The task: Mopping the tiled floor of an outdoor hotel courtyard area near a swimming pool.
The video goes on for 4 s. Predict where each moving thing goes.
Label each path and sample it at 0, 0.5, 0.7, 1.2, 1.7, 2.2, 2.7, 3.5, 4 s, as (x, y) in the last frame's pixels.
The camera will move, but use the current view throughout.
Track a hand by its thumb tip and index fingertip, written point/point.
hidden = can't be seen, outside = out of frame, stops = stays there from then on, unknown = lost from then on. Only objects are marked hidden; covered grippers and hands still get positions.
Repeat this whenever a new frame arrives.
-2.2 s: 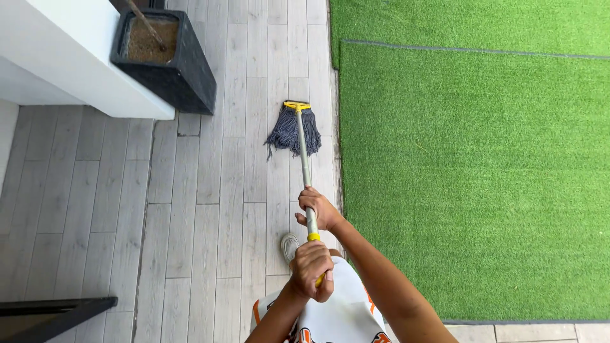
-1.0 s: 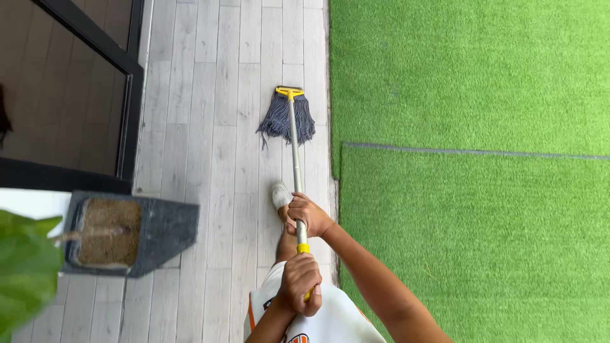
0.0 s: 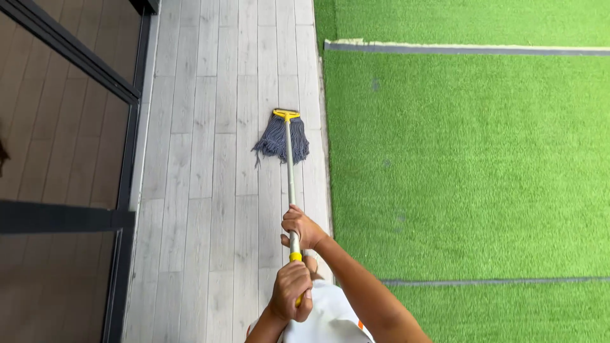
string mop with grey head and yellow fittings: (291, 181) (283, 60) (274, 6) outside outside outside outside outside outside
left hand: (310, 293)/(307, 295) (302, 124)/(298, 125) (287, 55)/(284, 57) outside outside outside outside outside outside
right hand: (281, 239)/(290, 236) (279, 122)/(284, 122) (269, 74)/(277, 75) outside outside outside outside outside outside

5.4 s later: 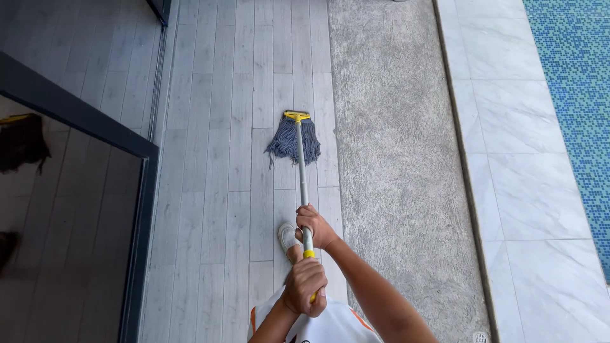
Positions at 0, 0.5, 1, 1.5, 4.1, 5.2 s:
string mop with grey head and yellow fittings: (303, 184) (292, 68) outside outside outside outside
left hand: (325, 293)/(319, 293) (305, 129)/(301, 129) outside/(308, 1) outside outside outside
right hand: (297, 232)/(302, 232) (287, 123)/(292, 122) (290, 27)/(296, 26) outside outside outside

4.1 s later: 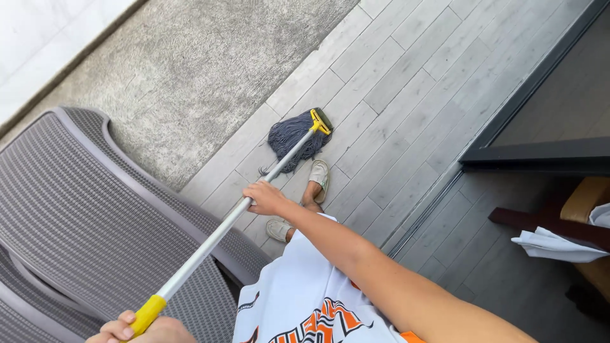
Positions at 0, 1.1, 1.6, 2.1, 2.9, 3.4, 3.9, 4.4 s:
string mop with grey head and yellow fittings: (269, 178) (355, 95) (344, 116) (378, 68) outside outside outside outside
left hand: outside/(118, 340) (293, 182)/(306, 183) (320, 193)/(312, 203) (335, 137)/(337, 156) (470, 32)/(463, 49) outside outside outside
right hand: (248, 207)/(250, 201) (311, 139)/(318, 140) (322, 151)/(318, 132) (331, 107)/(338, 116) (423, 24)/(429, 28) outside outside outside

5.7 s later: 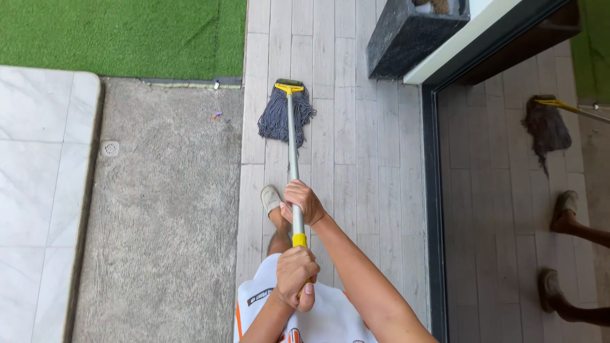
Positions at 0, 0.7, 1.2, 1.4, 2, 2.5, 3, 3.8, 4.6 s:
string mop with grey head and yellow fittings: (293, 162) outside outside outside outside outside outside outside outside
left hand: (315, 283)/(320, 277) (282, 39)/(288, 46) outside outside outside outside outside outside outside
right hand: (281, 204)/(292, 207) (268, 43)/(276, 43) outside outside outside outside outside outside outside

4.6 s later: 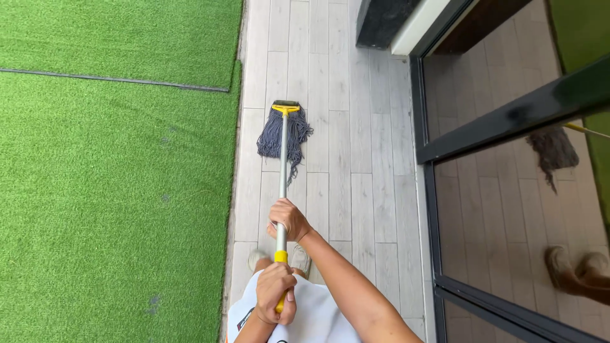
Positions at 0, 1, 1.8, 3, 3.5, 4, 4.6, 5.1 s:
string mop with grey head and yellow fittings: (283, 181) outside outside outside outside outside outside outside
left hand: (294, 294)/(297, 287) (260, 23)/(260, 18) outside outside outside outside outside outside
right hand: (270, 224)/(277, 225) (253, 33)/(259, 32) outside outside outside outside outside outside

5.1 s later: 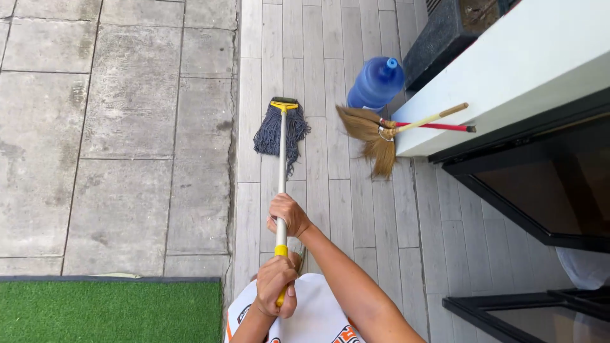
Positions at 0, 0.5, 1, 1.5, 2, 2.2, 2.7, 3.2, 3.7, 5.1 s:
string mop with grey head and yellow fittings: (282, 175) (278, 68) outside outside outside outside outside outside outside outside
left hand: (295, 289)/(298, 281) (294, 148)/(294, 141) outside outside outside outside outside outside outside outside
right hand: (269, 218)/(277, 220) (269, 121)/(276, 122) (261, 16)/(266, 14) outside outside outside outside outside outside outside

